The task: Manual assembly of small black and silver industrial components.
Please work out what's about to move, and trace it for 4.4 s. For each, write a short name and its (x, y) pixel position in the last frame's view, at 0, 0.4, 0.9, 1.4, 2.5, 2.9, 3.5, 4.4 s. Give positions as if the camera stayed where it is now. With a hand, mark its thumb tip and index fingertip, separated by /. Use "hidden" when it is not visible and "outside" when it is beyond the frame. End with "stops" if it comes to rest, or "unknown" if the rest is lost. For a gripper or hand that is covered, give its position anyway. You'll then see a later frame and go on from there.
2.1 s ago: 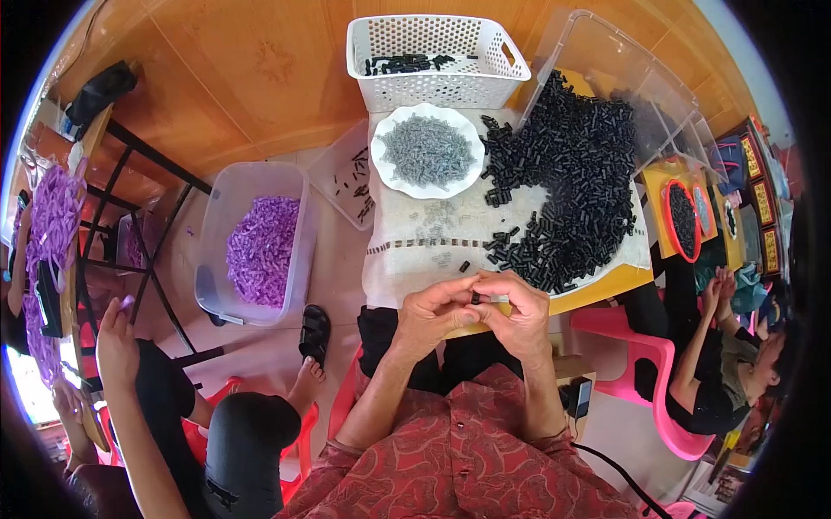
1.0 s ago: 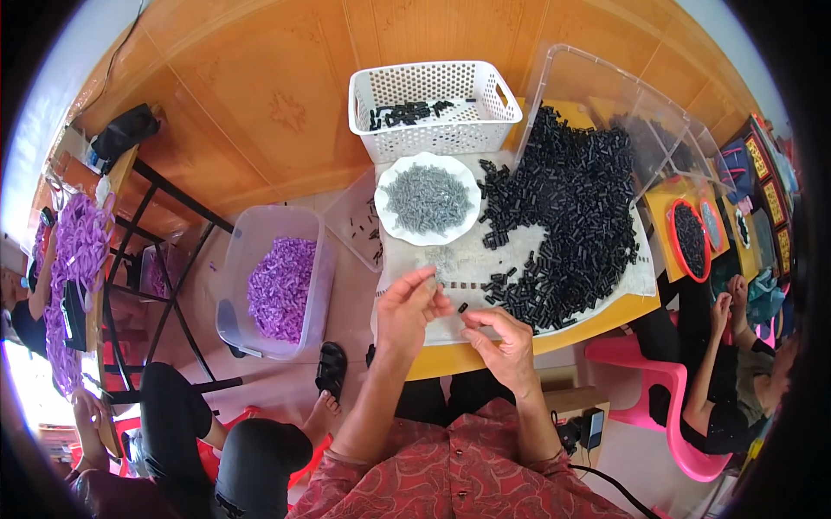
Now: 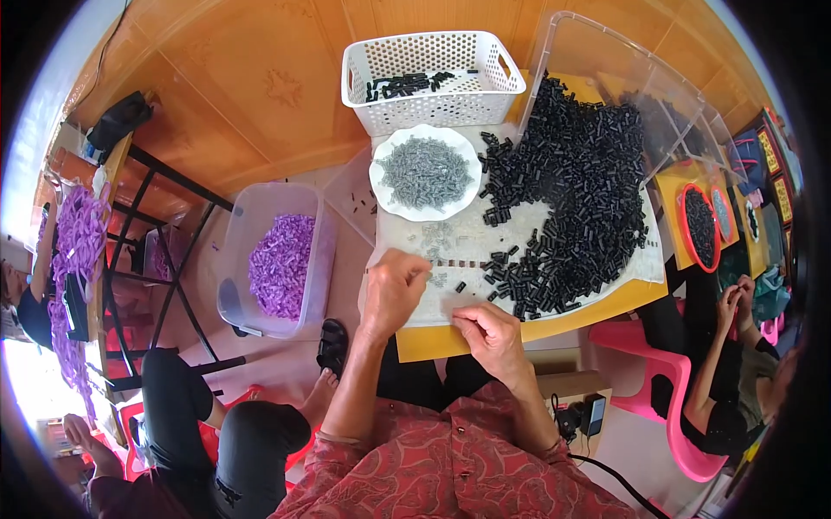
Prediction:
small black plastic clip half: (460, 287) (460, 287) (460, 287) (460, 287) (455, 300) (443, 318) (430, 315) (448, 332)
tiny silver metal spring: hidden hidden hidden hidden (482, 310) (462, 325) (444, 322) (452, 332)
left hand: (423, 271)/(424, 264) (423, 277)/(427, 270) (428, 276)/(431, 271) (449, 320)/(452, 315) (448, 306)/(453, 293) (437, 324)/(441, 304) (429, 323)/(429, 300) (445, 335)/(452, 322)
right hand: (462, 319)/(461, 314) (463, 323)/(463, 317) (456, 329)/(460, 324) (469, 325)/(467, 315) (486, 319)/(488, 314) (471, 332)/(473, 323) (455, 330)/(456, 319) (460, 336)/(460, 327)

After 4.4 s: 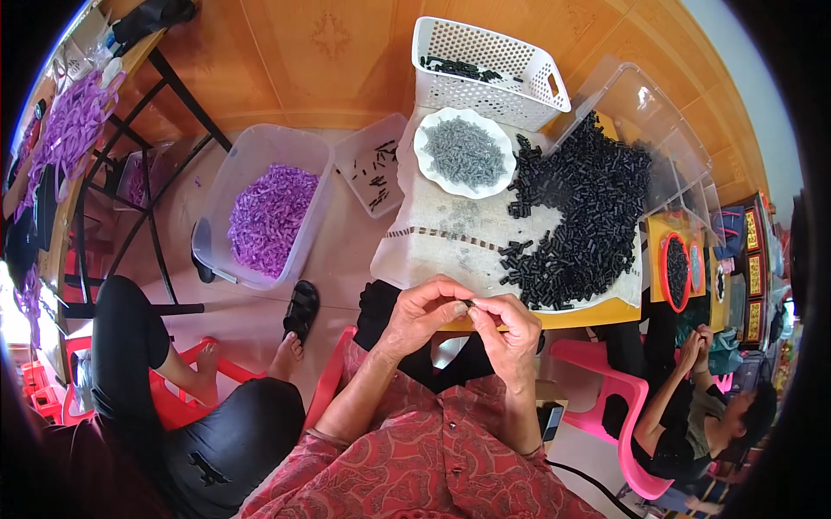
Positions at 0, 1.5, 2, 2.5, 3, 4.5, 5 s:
small black plastic clip half: (467, 304) (448, 282) stops
left hand: (461, 307)/(471, 295) (439, 284)/(447, 270) stops
right hand: (477, 309)/(480, 300) (482, 275)/(480, 268) (476, 268)/(473, 259) (540, 263)/(542, 258) (529, 266)/(532, 262) (550, 242)/(553, 241) (551, 235)/(552, 232)

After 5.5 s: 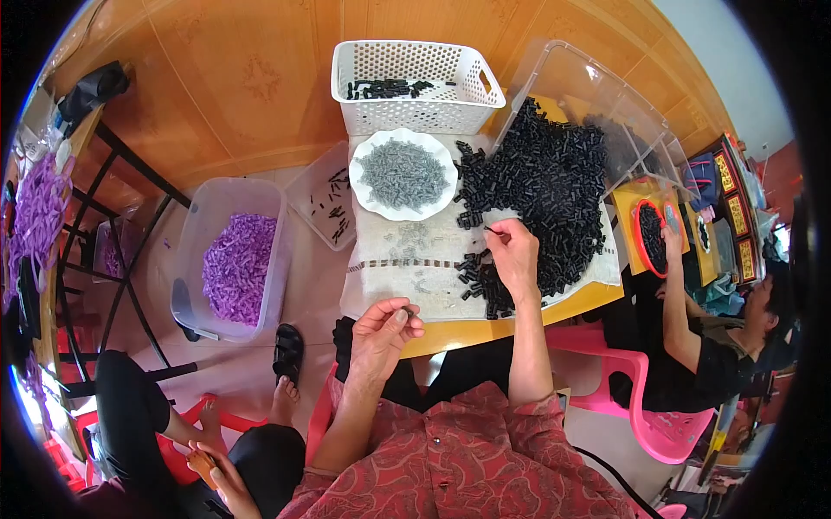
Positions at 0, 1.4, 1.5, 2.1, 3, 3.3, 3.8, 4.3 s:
small black plastic clip half: (492, 231) (431, 312) (431, 312) (420, 314) (411, 320) stops
right hand: (488, 234)/(492, 229) (436, 318)/(437, 305) (436, 318)/(436, 305) (431, 319)/(427, 310) (419, 325)/(419, 319) (417, 327)/(419, 319) (416, 327)/(421, 320) (422, 332)/(425, 328)

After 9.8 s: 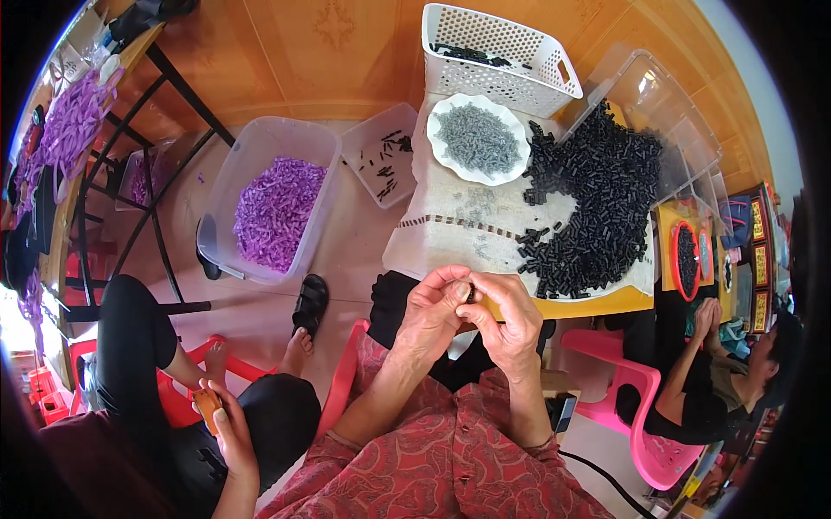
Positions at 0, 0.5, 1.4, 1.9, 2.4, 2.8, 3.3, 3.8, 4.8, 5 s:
small black plastic clip half: (469, 292) (472, 294) (478, 290) (476, 293) (481, 294) (467, 222) hidden hidden hidden hidden
small black plastic clip half: (470, 295) (475, 297) (478, 293) (476, 295) (482, 296) (467, 223) hidden hidden hidden hidden
left hand: (460, 287)/(467, 273) (462, 283)/(469, 263) (465, 299)/(473, 268) (464, 293)/(474, 266) (470, 290)/(479, 270) (458, 219)/(465, 213) (482, 36)/(481, 39) (439, 185)/(442, 179) unknown
right hand: (461, 306)/(479, 279) (461, 309)/(477, 281) (472, 301)/(490, 279) (472, 306)/(491, 278) (481, 300)/(492, 284) (500, 280)/(515, 262) (487, 289)/(490, 281) (528, 266)/(531, 259) (563, 238)/(561, 223) (565, 236)/(564, 223)

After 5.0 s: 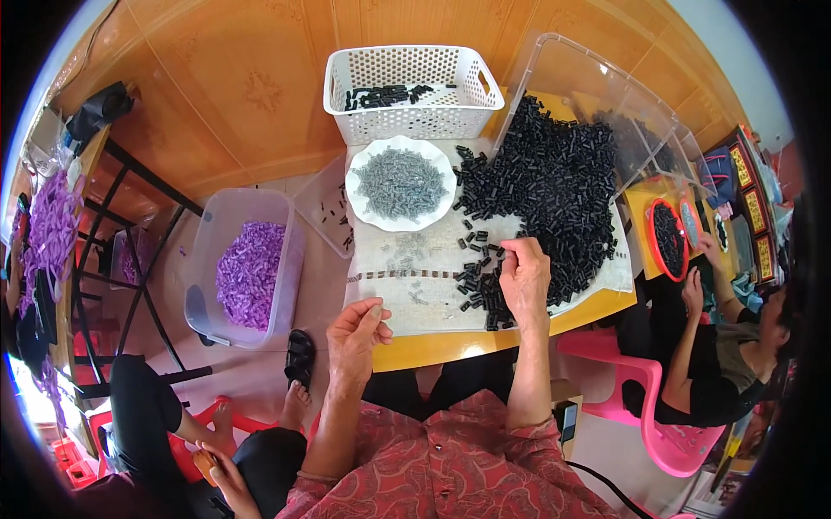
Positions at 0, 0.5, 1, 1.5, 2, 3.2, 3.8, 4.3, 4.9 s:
small black plastic clip half: hidden (486, 249) (465, 277) (420, 331) (414, 339) (390, 325) (397, 327) (395, 326) (405, 324)
right hand: (513, 258)/(508, 246) (488, 251)/(497, 250) (471, 282)/(474, 280) (428, 332)/(430, 338) (423, 341)/(422, 344) (401, 333)/(406, 329) (407, 331)/(414, 333) (403, 333)/(416, 333) (491, 241)/(489, 231)

